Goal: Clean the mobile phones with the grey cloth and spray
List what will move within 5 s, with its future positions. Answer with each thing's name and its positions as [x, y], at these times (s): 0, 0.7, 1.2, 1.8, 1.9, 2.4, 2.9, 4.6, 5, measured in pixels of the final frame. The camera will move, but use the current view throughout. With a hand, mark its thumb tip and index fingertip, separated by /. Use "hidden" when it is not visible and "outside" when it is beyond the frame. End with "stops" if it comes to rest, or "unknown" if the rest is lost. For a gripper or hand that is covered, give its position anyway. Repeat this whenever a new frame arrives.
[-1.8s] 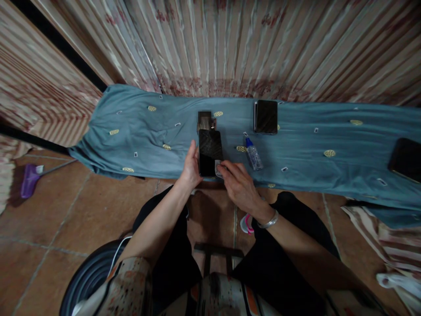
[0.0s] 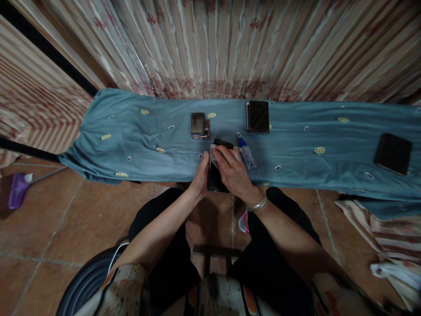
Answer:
blue-purple smartphone: [219, 167] [221, 168] [222, 174] [217, 165] [216, 164] [211, 160] [209, 158] [216, 161] [214, 158]
small grey cloth: [214, 152] [224, 146] [221, 146] [229, 145] [228, 145] [222, 152] [219, 156] [208, 165] [205, 177]
left hand: [207, 152]/[221, 146] [213, 151]/[226, 149] [215, 152]/[226, 150] [207, 146]/[220, 144] [205, 146]/[219, 143] [199, 146]/[215, 141] [196, 144]/[210, 138] [204, 150]/[218, 145] [198, 146]/[216, 141]
right hand: [220, 162]/[209, 150] [230, 153]/[221, 139] [227, 150]/[216, 140] [233, 147]/[223, 142] [232, 148]/[223, 140] [226, 154]/[218, 145] [223, 160]/[214, 151] [213, 167]/[201, 161] [210, 179]/[197, 172]

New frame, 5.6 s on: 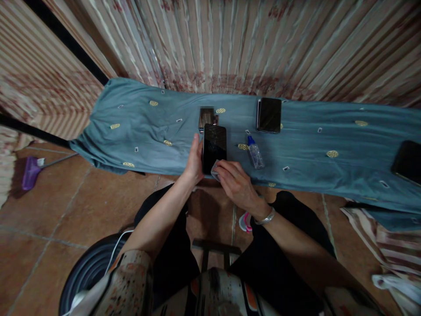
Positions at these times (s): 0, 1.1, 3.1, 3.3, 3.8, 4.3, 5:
blue-purple smartphone: [214, 150] [227, 162] [222, 152] [222, 152] [227, 155] [235, 166] [224, 165]
small grey cloth: [216, 170] [238, 146] [238, 161] [239, 160] [239, 157] [241, 147] [235, 148]
left hand: [197, 134]/[219, 133] [215, 142]/[233, 141] [210, 133]/[223, 134] [222, 142]/[218, 132] [242, 166]/[227, 145] [245, 163]/[242, 164] [217, 150]/[236, 153]
right hand: [220, 175]/[209, 170] [240, 146]/[233, 142] [236, 154]/[234, 152] [235, 151]/[234, 150] [236, 151]/[234, 149] [242, 141]/[236, 139] [236, 146]/[232, 140]

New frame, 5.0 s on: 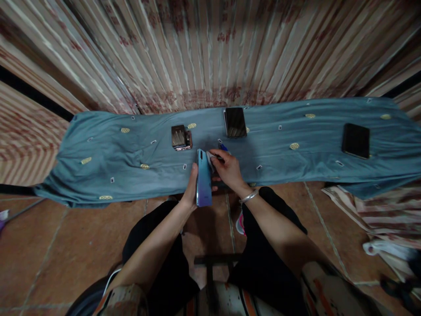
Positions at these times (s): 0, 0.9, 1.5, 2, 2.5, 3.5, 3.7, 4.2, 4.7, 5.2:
left hand: [194, 165]/[213, 163] [199, 165]/[211, 163] [205, 167]/[219, 167] [204, 166]/[216, 166] [200, 164]/[216, 164] [193, 165]/[211, 166] [195, 166]/[213, 168] [196, 168]/[211, 168] [197, 168]/[213, 168] [188, 163]/[207, 164]
right hand: [211, 158]/[207, 152] [210, 164]/[201, 160] [216, 158]/[207, 155] [214, 160]/[205, 157] [215, 160]/[204, 157] [210, 162]/[200, 162] [212, 160]/[204, 157] [206, 162]/[197, 160] [209, 160]/[200, 157] [212, 159]/[204, 157]

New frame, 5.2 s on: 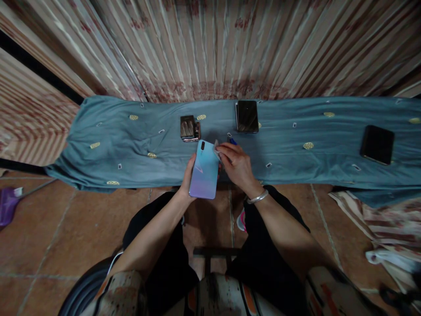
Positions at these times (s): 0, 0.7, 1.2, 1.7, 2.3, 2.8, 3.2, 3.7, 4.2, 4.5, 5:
blue-purple smartphone: [205, 169] [200, 165] [198, 163] [198, 161] [206, 161] [211, 166] [216, 170] [217, 172] stops
small grey cloth: [216, 150] [209, 161] [209, 177] [204, 185] [200, 180] [210, 163] [215, 154] [215, 150] [218, 147] stops
left hand: [195, 154]/[215, 157] [189, 150]/[205, 149] [186, 150]/[206, 149] [184, 150]/[206, 149] [195, 155]/[211, 161] unknown
right hand: [220, 152]/[212, 150] [212, 168]/[203, 165] [212, 182]/[202, 177] [208, 190]/[197, 185] [204, 182]/[194, 179] [211, 163]/[203, 160] [216, 156]/[209, 153] [218, 154]/[210, 148] [222, 151]/[213, 145] stops

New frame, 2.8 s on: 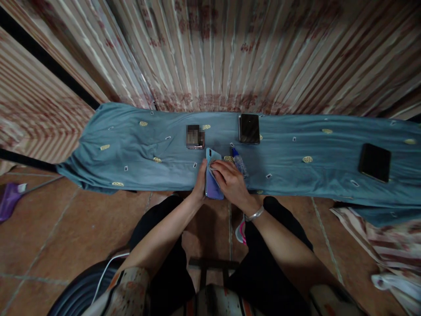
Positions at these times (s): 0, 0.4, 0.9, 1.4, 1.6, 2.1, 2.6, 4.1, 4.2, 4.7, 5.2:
blue-purple smartphone: [214, 173] [218, 177] [219, 180] [221, 182] [220, 180] [220, 180] [219, 178] [210, 168] [210, 169] [204, 165] [202, 164]
small grey cloth: [212, 170] [218, 162] [218, 158] [222, 155] [221, 155] [222, 155] [227, 156] [218, 166] [219, 166] [216, 183] [212, 187]
right hand: [214, 170]/[206, 167] [219, 164]/[213, 160] [221, 162]/[213, 156] [225, 160]/[217, 153] [224, 161]/[216, 154] [226, 159]/[218, 154] [230, 157]/[223, 154] [221, 169]/[214, 166] [221, 170]/[213, 167] [217, 180]/[210, 177] [214, 187]/[207, 183]

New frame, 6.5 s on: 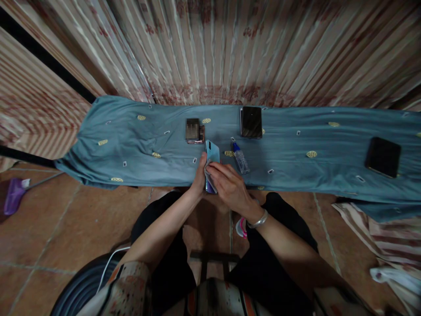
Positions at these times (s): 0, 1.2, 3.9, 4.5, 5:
blue-purple smartphone: [212, 165] [222, 173] [255, 121] stops
small grey cloth: [209, 176] [225, 150] [259, 143] [258, 140] [262, 126]
left hand: [204, 154]/[215, 159] [217, 156]/[226, 156] [246, 121]/[243, 115] [245, 119]/[243, 113] unknown
right hand: [213, 177]/[201, 167] [228, 154]/[219, 143] [258, 134]/[258, 135] [260, 131]/[257, 130] [265, 120]/[260, 117]

